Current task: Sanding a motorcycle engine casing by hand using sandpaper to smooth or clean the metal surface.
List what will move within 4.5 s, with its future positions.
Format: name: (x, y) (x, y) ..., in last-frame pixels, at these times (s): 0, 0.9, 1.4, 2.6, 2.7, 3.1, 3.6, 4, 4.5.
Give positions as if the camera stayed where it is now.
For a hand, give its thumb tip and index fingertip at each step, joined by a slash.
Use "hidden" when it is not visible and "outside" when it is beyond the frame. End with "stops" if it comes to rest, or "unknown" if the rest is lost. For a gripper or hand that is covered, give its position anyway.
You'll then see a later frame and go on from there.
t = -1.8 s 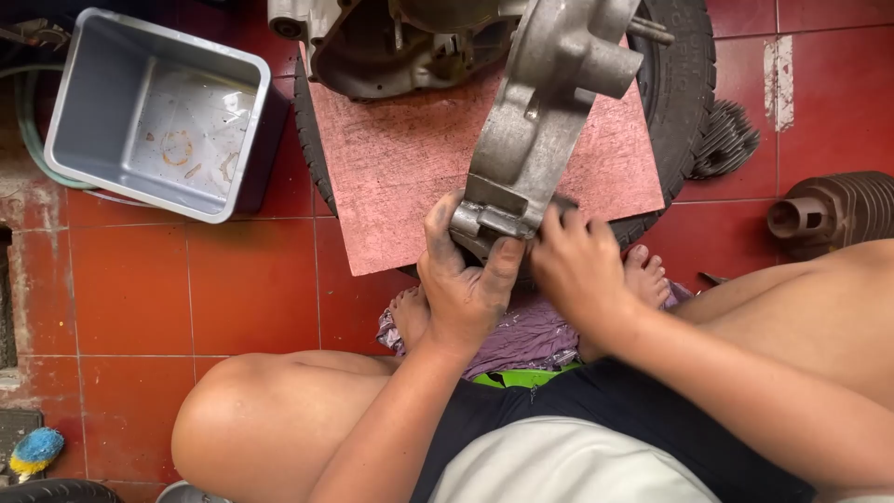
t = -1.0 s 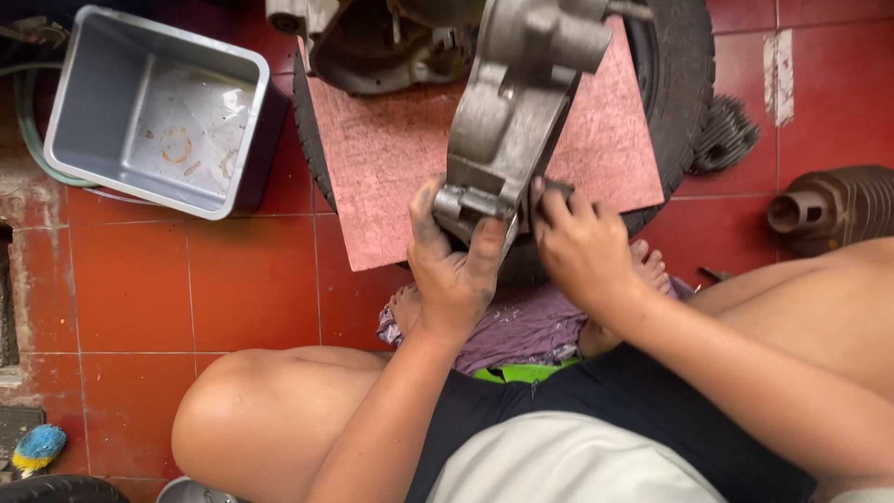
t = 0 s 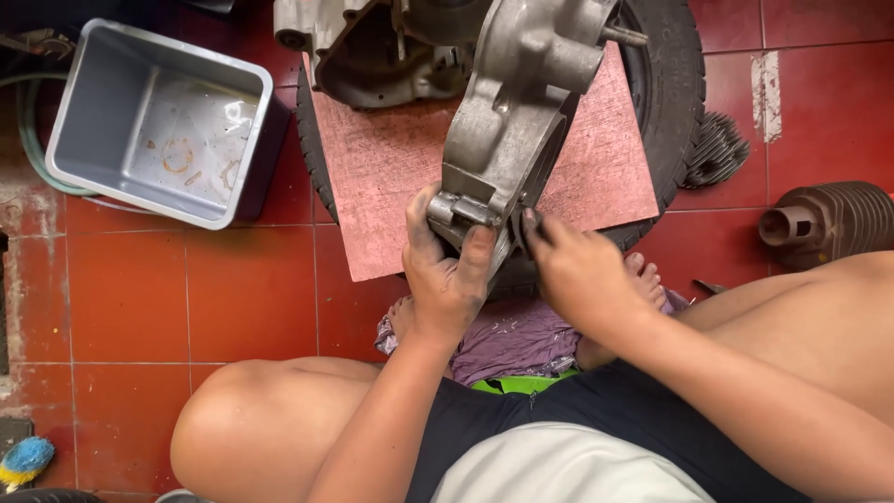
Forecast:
grey metal crankcase half with round recess: (514, 126) (520, 124) (512, 123) (507, 122) (506, 123) (496, 120) stops
dark grey sandpaper piece: (531, 226) (549, 192) (528, 221) (522, 204) (501, 238) (485, 241) (503, 236) (504, 220) (510, 217)
left hand: (482, 226)/(439, 183) (438, 229)/(441, 184) (427, 234)/(434, 177) (425, 221)/(428, 176) (426, 215)/(424, 167) (410, 205)/(409, 163) (411, 211)/(413, 172) (421, 215)/(417, 175) (425, 212)/(424, 172)
right hand: (542, 252)/(531, 235) (529, 224)/(524, 206) (516, 255)/(488, 232) (520, 215)/(509, 199) (497, 258)/(478, 246) (477, 259)/(462, 252) (516, 252)/(513, 253) (510, 242)/(508, 246) (534, 224)/(513, 217)

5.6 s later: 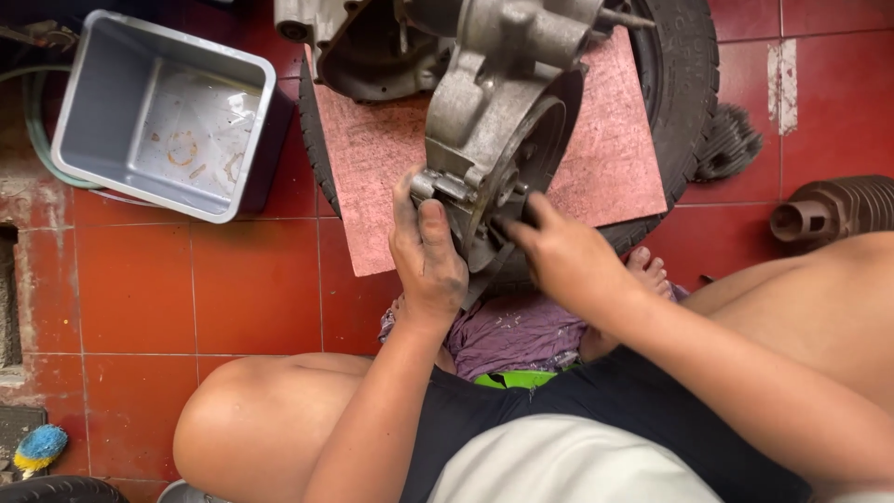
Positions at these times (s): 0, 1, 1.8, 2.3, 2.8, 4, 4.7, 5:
dark grey sandpaper piece: (514, 215) (547, 182) (553, 160) (548, 161) (542, 167) (516, 225) (540, 218) (544, 211)
left hand: (424, 224)/(425, 183) (421, 212)/(421, 171) (431, 206)/(427, 163) (429, 207)/(426, 168) stops
right hand: (532, 247)/(511, 233) (560, 210)/(545, 200) (567, 170)/(544, 158) (554, 164)/(544, 158) (542, 185)/(530, 181) (530, 248)/(501, 238) (548, 248)/(513, 231) (554, 239)/(522, 220)

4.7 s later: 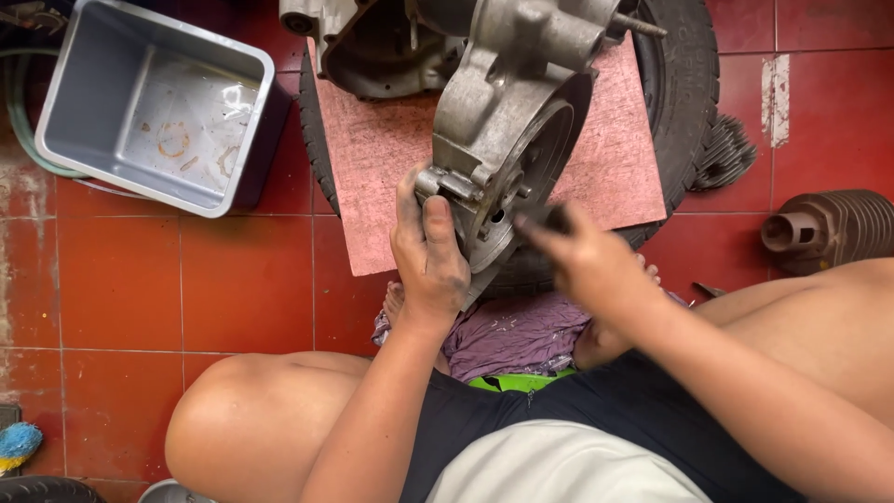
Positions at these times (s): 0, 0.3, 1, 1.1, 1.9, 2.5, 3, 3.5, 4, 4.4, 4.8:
grey metal crankcase half with round recess: (514, 112) (515, 114) (515, 116) (517, 114) (531, 118) (528, 118) (523, 115) stops
dark grey sandpaper piece: (542, 221) (546, 214) (531, 230) (527, 247) (520, 253) (513, 255) (508, 259) (502, 263) (519, 232) (501, 261) (527, 219)
left hand: (434, 208)/(433, 169) (435, 209)/(435, 169) (439, 208)/(438, 167) (443, 211)/(440, 170) (465, 216)/(453, 166) (461, 213)/(451, 167) (451, 218)/(448, 174) (442, 215)/(438, 173) (445, 217)/(440, 176) stops
right hand: (549, 251)/(515, 233) (556, 242)/(525, 222) (526, 262)/(521, 247) (520, 276)/(514, 259) (519, 290)/(513, 270) (517, 295)/(514, 286) (505, 304)/(509, 296) (507, 298)/(508, 289) (525, 269)/(524, 260) (519, 281)/(516, 282) (540, 246)/(532, 241)

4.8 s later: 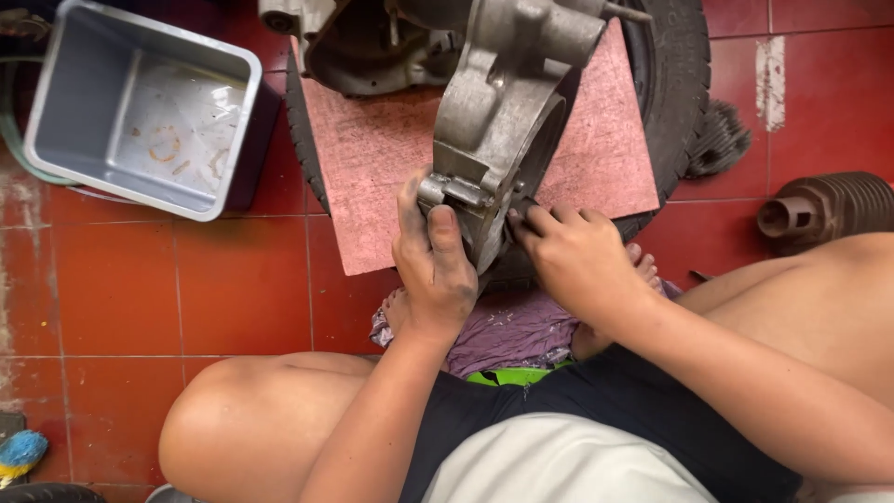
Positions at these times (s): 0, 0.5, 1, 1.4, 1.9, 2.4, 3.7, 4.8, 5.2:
grey metal crankcase half with round recess: (503, 109) (500, 108) (496, 115) (494, 133) (510, 174) (512, 182) (516, 189) (514, 178) (513, 179)
dark grey sandpaper piece: (518, 214) (520, 221) (548, 184) (591, 140) (595, 210) (586, 207) (574, 226) (544, 182) (534, 203)
left hand: (438, 213)/(432, 170) (438, 211)/(432, 167) (509, 219)/(407, 149) (458, 199)/(404, 159) (444, 240)/(405, 180) (455, 220)/(422, 161) (468, 118)/(438, 115) (446, 134)/(429, 128) (439, 147)/(430, 134)
right hand: (532, 241)/(524, 235) (538, 242)/(528, 242) (560, 200)/(544, 192) (602, 139)/(601, 125) (591, 203)/(585, 201) (579, 200)/(575, 199) (576, 224)/(585, 213) (546, 200)/(532, 185) (543, 223)/(530, 204)

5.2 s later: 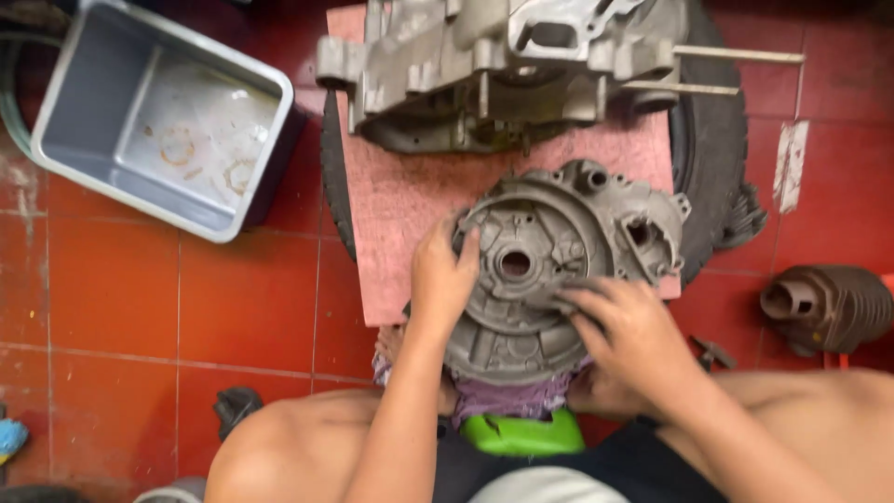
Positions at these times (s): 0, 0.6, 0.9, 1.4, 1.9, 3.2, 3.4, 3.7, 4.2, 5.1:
grey metal crankcase half with round recess: (545, 268) (545, 271) (543, 270) (557, 272) (552, 275) (545, 248) stops
dark grey sandpaper piece: (563, 295) (559, 274) (513, 320) (531, 266) (537, 281) (483, 226) (453, 287) (437, 287) (431, 283) (513, 339)
left hand: (476, 229)/(466, 209) (464, 258)/(444, 238) (451, 275)/(428, 256) (462, 259)/(444, 254) (434, 298)/(416, 305) (392, 251)/(376, 233) (387, 256)/(364, 233) (389, 264)/(366, 237) (411, 268)/(399, 242) (412, 265)/(396, 236)
right hand: (570, 315)/(559, 295) (583, 282)/(561, 269) (520, 326)/(509, 320) (544, 282)/(530, 272) (555, 300)/(538, 289) (498, 245)/(486, 236) (452, 297)/(439, 286) (452, 304)/(431, 298) (448, 306)/(428, 297) (530, 359)/(504, 352)

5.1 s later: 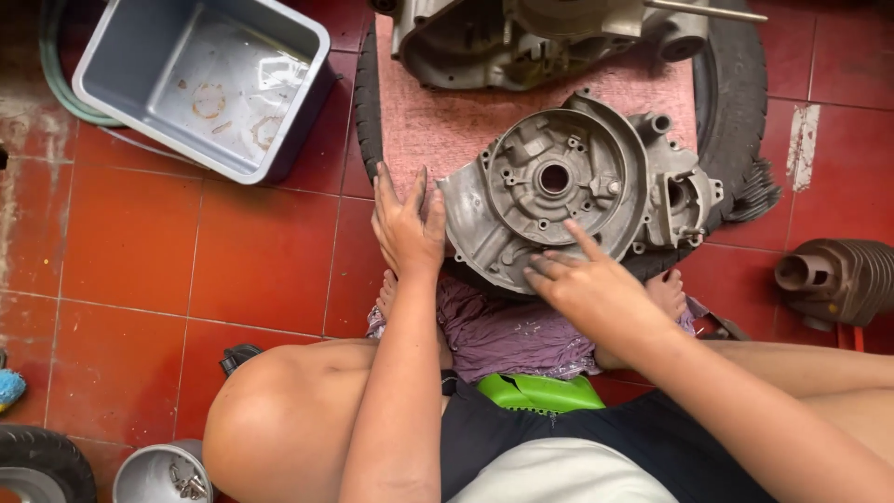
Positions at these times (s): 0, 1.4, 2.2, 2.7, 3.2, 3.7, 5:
dark grey sandpaper piece: (538, 268) (535, 281) (562, 276) (537, 273) (528, 269) (559, 257) (567, 272)
left hand: (440, 195)/(425, 170) (449, 193)/(434, 156) (508, 211)/(511, 180) (507, 209)/(507, 186) (506, 206)/(510, 183) (504, 206)/(507, 177) (506, 204)/(515, 171)
right hand: (554, 287)/(528, 282) (567, 294)/(541, 290) (583, 283)/(563, 285) (560, 287)/(537, 279) (549, 283)/(526, 285) (583, 266)/(560, 258) (564, 285)/(540, 282)

